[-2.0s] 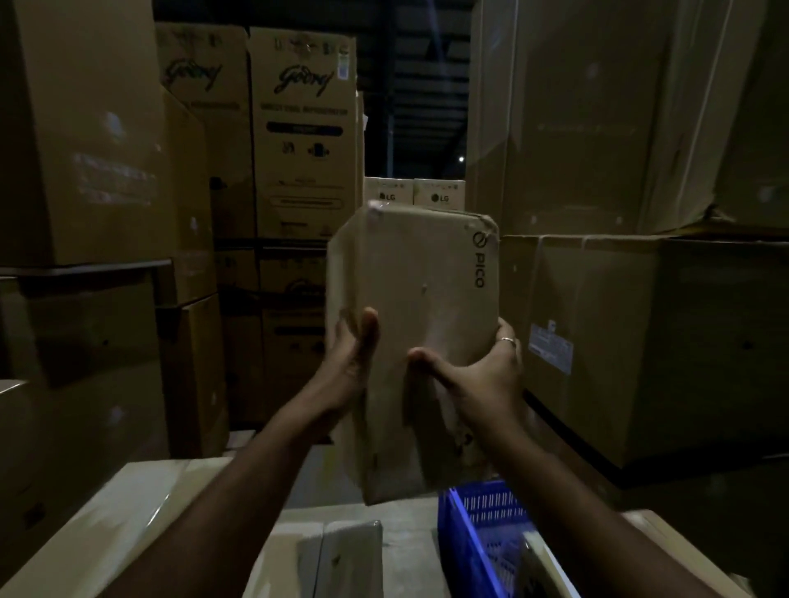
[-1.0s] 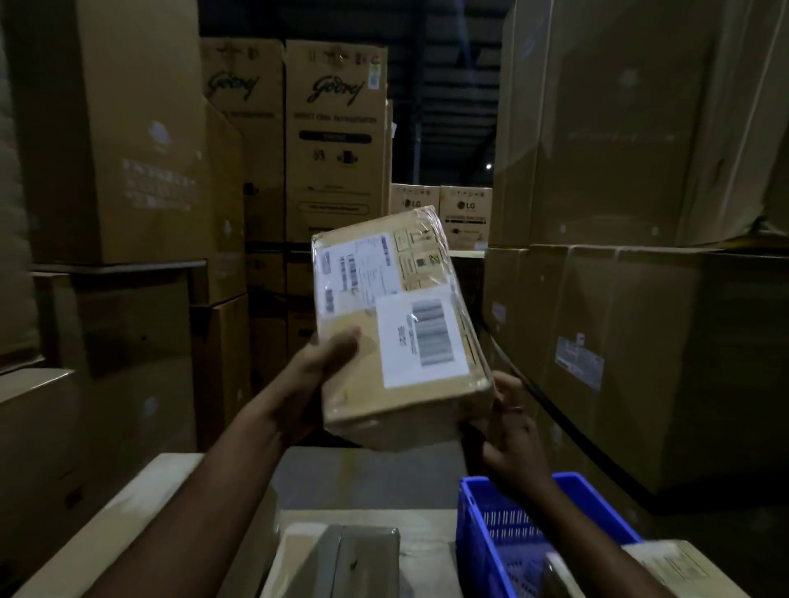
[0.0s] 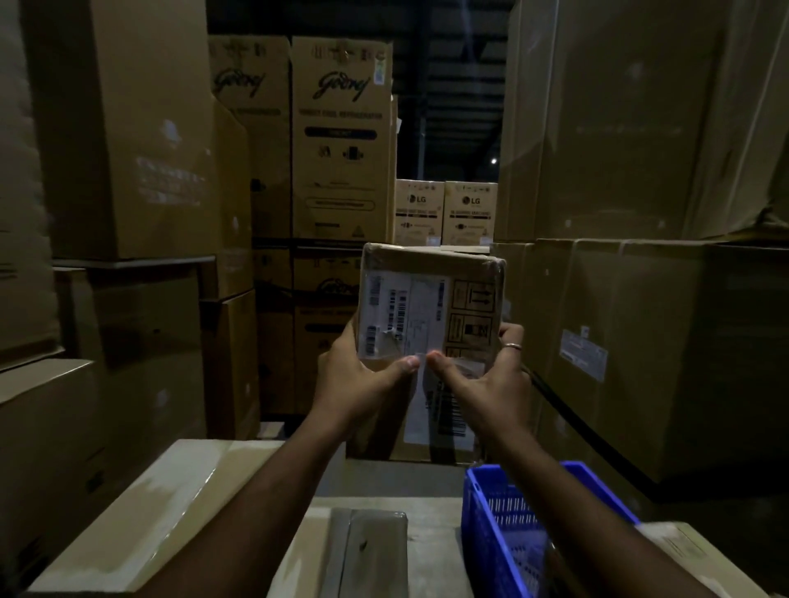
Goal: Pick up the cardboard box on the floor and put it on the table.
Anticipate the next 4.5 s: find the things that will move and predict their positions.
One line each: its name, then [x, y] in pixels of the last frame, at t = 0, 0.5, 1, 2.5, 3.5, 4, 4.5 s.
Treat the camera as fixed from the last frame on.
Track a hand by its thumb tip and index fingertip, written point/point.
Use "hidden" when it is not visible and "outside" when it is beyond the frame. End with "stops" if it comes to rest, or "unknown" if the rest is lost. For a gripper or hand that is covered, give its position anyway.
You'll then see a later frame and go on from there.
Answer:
taped PICO cardboard box: [427, 353] [418, 326] [428, 321] [431, 395] [340, 539] [330, 539] [343, 541]
left hand: [417, 361]/[381, 316] [459, 364]/[346, 284] [382, 335]/[315, 270] [426, 376]/[398, 326] [353, 537]/[356, 489] [164, 501]/[100, 513] [360, 441]/[340, 419]
right hand: [431, 358]/[478, 325] [467, 345]/[471, 327] [491, 320]/[538, 288] [436, 393]/[488, 373] outside [388, 533]/[403, 512] [485, 486]/[491, 478]

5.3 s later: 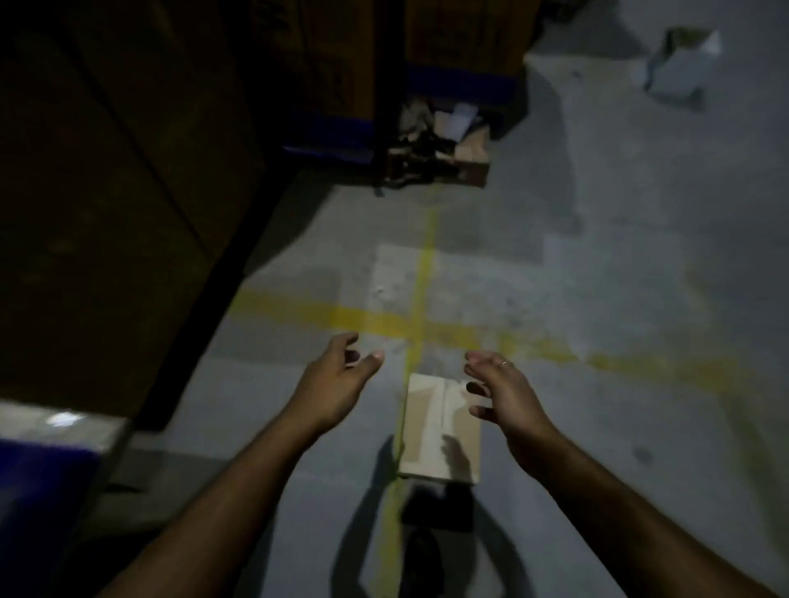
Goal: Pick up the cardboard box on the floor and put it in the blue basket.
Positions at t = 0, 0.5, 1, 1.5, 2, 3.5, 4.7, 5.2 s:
torn PICO cardboard box with a hole: [441, 428] [442, 423] [444, 413] [479, 203] hidden hidden hidden hidden
left hand: [380, 351]/[358, 332] [417, 408]/[397, 396] [425, 401]/[417, 399] [445, 187]/[408, 170] unknown
right hand: [470, 359]/[462, 357] [462, 411]/[468, 419] [464, 414]/[464, 411] [518, 200]/[544, 187] unknown

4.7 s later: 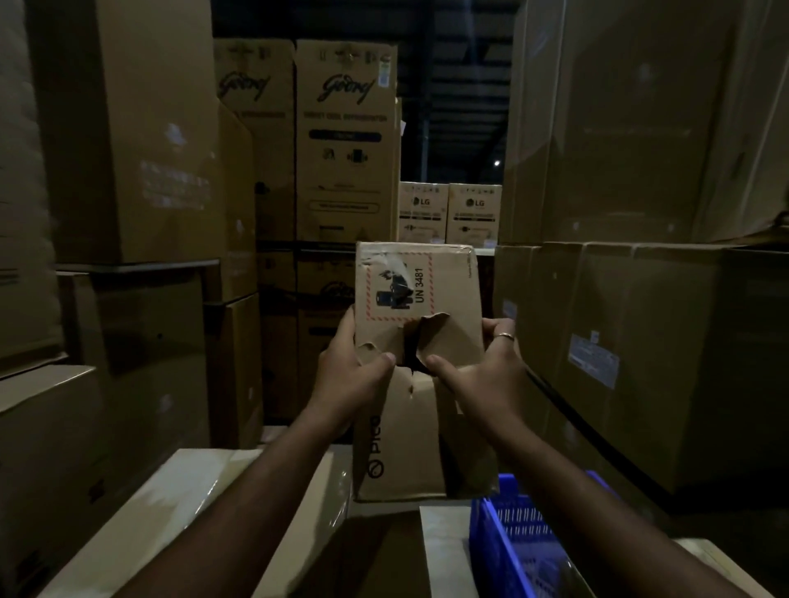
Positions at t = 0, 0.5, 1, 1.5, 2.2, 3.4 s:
torn PICO cardboard box with a hole: [420, 372] [418, 388] [435, 436] [486, 372] [573, 417] [593, 507]
left hand: [390, 353]/[369, 301] [385, 359]/[371, 316] [396, 390]/[391, 340] [387, 320]/[366, 304] [491, 410]/[468, 352] [549, 502]/[547, 493]
right hand: [432, 355]/[476, 323] [442, 363]/[468, 330] [461, 403]/[491, 365] [569, 377]/[606, 352] [727, 408]/[647, 409] [661, 512]/[674, 539]

